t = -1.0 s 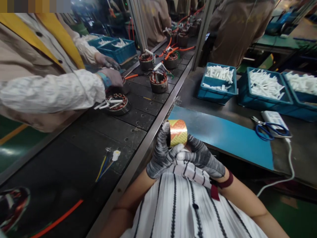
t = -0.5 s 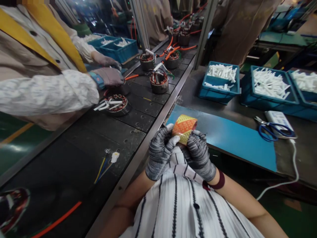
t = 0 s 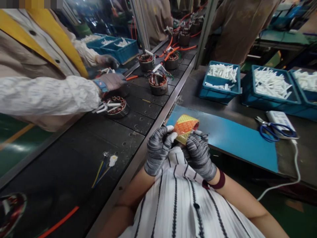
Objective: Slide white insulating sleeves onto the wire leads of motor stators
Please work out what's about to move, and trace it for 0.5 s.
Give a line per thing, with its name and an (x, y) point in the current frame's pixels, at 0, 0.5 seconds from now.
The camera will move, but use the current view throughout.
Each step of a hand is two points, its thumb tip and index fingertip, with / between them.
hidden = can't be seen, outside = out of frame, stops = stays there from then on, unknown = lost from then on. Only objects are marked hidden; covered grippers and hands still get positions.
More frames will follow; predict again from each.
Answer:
right hand: (183, 141)/(180, 138) (183, 141)/(183, 132)

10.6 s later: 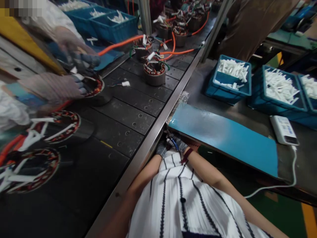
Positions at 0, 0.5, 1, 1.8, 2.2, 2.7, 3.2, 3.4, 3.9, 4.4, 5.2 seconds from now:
clear tape roll with orange-yellow core: hidden hidden (220, 170) (222, 135) (255, 147) (290, 169) (294, 177) (296, 181) (299, 178) (294, 178) (296, 178)
blue-handled scissors: hidden (257, 153) (315, 157) stops

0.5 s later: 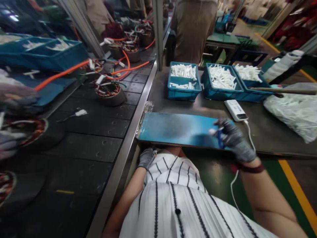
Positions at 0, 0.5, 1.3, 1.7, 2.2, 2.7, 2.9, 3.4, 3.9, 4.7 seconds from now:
clear tape roll with orange-yellow core: hidden (187, 165) (193, 130) (219, 131) (244, 140) (247, 146) (249, 148) (250, 145) stops
blue-handled scissors: (219, 136) (260, 123) stops
left hand: (163, 154)/(161, 152) (185, 166)/(181, 167) (192, 117)/(196, 115) (218, 119)/(219, 118) (232, 118)/(226, 111) (228, 117)/(227, 117) (228, 116)/(226, 116) (227, 117)/(225, 116) (228, 117)/(223, 104) (225, 115)/(222, 116)
right hand: (210, 132)/(210, 127) (200, 126)/(196, 117) (208, 129)/(207, 122) (214, 139)/(214, 134) (244, 143)/(238, 139) unknown

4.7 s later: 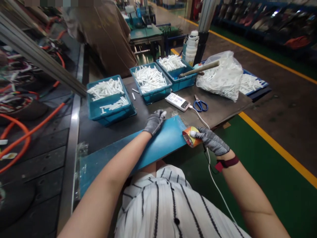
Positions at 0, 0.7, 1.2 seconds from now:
clear tape roll with orange-yellow core: (192, 137) (193, 137) (199, 152)
left hand: (169, 113)/(168, 114) (165, 123)/(160, 121) (172, 124)/(181, 118)
right hand: (190, 132)/(188, 132) (194, 133)/(190, 133) (197, 142)/(198, 146)

